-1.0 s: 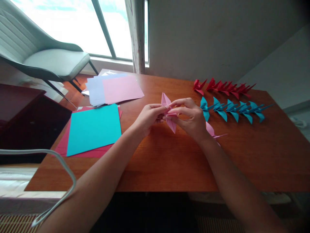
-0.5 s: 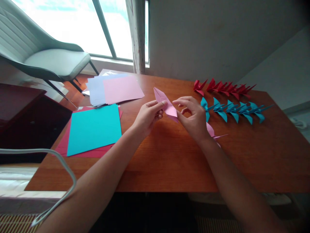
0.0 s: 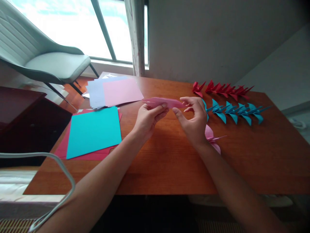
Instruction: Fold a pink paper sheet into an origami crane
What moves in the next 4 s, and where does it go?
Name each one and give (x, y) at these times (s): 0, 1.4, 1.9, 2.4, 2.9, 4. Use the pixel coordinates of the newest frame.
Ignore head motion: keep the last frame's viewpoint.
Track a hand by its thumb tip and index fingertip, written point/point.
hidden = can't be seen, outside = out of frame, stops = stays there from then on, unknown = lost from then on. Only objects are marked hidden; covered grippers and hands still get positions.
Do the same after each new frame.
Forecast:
partly folded pink paper crane: (165, 103) (178, 110) (177, 108) (176, 109) (174, 108) (172, 106)
left hand: (170, 105)/(165, 104) (181, 117)/(181, 119) (183, 115)/(183, 121) (183, 114)/(183, 122) (179, 113)/(180, 118) (177, 110)/(180, 116)
right hand: (176, 109)/(180, 100) (185, 102)/(184, 101) (179, 106)/(179, 101) (174, 110)/(176, 103) (174, 111)/(174, 107) (175, 108)/(176, 101)

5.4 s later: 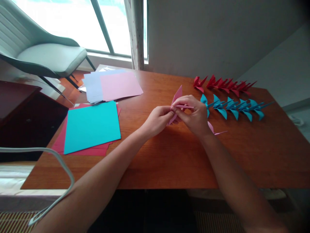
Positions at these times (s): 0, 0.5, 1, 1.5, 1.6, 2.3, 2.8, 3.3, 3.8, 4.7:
partly folded pink paper crane: (176, 106) (176, 105) (177, 105) (173, 102) (173, 103) (168, 99) (168, 96) (171, 98) (172, 100) (175, 98)
left hand: (180, 112)/(181, 119) (179, 112)/(180, 119) (180, 112)/(180, 118) (176, 108)/(180, 111) (177, 107)/(180, 112) (173, 105)/(177, 107) (174, 100)/(177, 104) (177, 102)/(180, 106) (179, 104)/(182, 107) (180, 103)/(176, 104)
right hand: (174, 108)/(173, 108) (176, 108)/(173, 107) (176, 107)/(173, 107) (179, 104)/(177, 103) (179, 104)/(177, 104) (172, 110)/(167, 110) (178, 107)/(173, 101) (175, 105)/(174, 101) (177, 104)/(175, 103) (177, 101)/(175, 102)

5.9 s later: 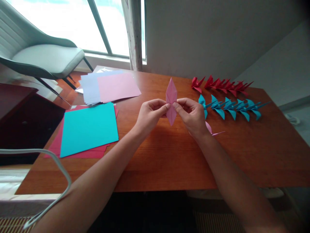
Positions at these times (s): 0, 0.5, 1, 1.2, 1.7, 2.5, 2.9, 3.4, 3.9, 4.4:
partly folded pink paper crane: (171, 102) (174, 100) (174, 97) (184, 100) (175, 98) (176, 107) (172, 103) (173, 106) (171, 112) (171, 111)
left hand: (175, 105)/(171, 110) (178, 106)/(176, 109) (175, 104)/(175, 109) (180, 109)/(179, 115) (179, 104)/(178, 108) (180, 110)/(180, 114) (175, 107)/(176, 111) (173, 106)/(176, 109) (169, 100)/(175, 109) (173, 105)/(175, 107)
right hand: (173, 105)/(173, 106) (176, 101)/(176, 104) (182, 99)/(174, 97) (181, 103)/(175, 104) (176, 102)/(178, 104) (178, 100)/(173, 99) (173, 106)/(168, 103) (173, 105)/(169, 103) (174, 108)/(168, 104) (173, 105)/(170, 102)

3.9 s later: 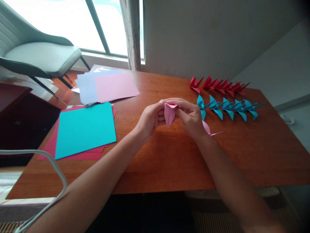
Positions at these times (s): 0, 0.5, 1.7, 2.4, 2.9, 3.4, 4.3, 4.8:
partly folded pink paper crane: (170, 113) (170, 111) (172, 108) (171, 108) (170, 107) (170, 107) stops
left hand: (168, 100)/(174, 109) (171, 105)/(174, 107) (179, 109)/(175, 109) (177, 107)/(174, 107) (175, 105)/(174, 106) (172, 101)/(174, 104) (175, 104)/(175, 104) (174, 104)/(176, 104)
right hand: (172, 108)/(166, 104) (172, 105)/(168, 102) (174, 102)/(176, 101) (174, 102)/(173, 100) (173, 102)/(172, 101) (174, 101)/(171, 100) (176, 99)/(171, 101) (177, 98)/(172, 101)

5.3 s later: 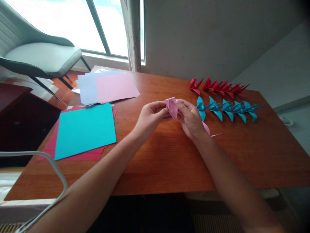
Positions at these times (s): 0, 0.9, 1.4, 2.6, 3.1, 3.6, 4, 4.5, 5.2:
left hand: (177, 108)/(176, 106) (171, 108)/(171, 108) (169, 109)/(174, 103) (167, 110)/(173, 103) (171, 109)/(174, 104) (174, 106)/(173, 105) (175, 109)/(172, 106) (174, 109)/(169, 102) (174, 106)/(172, 105)
right hand: (177, 100)/(172, 104) (178, 100)/(176, 104) (176, 102)/(176, 104) (175, 104)/(176, 104) (172, 104)/(174, 106) (172, 104)/(173, 108) (171, 105)/(174, 109) (172, 106)/(170, 109) (175, 104)/(173, 105)

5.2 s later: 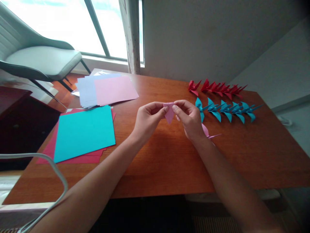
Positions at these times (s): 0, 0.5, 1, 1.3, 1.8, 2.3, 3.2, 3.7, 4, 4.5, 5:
partly folded pink paper crane: (169, 112) (170, 113) (171, 115) (169, 117) (171, 116) (170, 114) (169, 112) (170, 108) (170, 109) (174, 108) (167, 103)
left hand: (172, 108)/(170, 107) (174, 109)/(173, 109) (174, 109)/(173, 111) (173, 110)/(171, 114) (175, 112)/(173, 115) (173, 111)/(170, 116) (173, 109)/(169, 116) (179, 112)/(171, 118) (179, 114)/(172, 118) (175, 114)/(171, 117) (170, 105)/(167, 107)
right hand: (173, 106)/(172, 107) (173, 105)/(171, 108) (173, 107)/(173, 110) (171, 109)/(172, 111) (173, 106)/(174, 110) (172, 106)/(171, 110) (172, 104)/(171, 108) (174, 103)/(173, 105) (172, 105)/(171, 111) (177, 101)/(177, 102) (174, 104)/(174, 106)

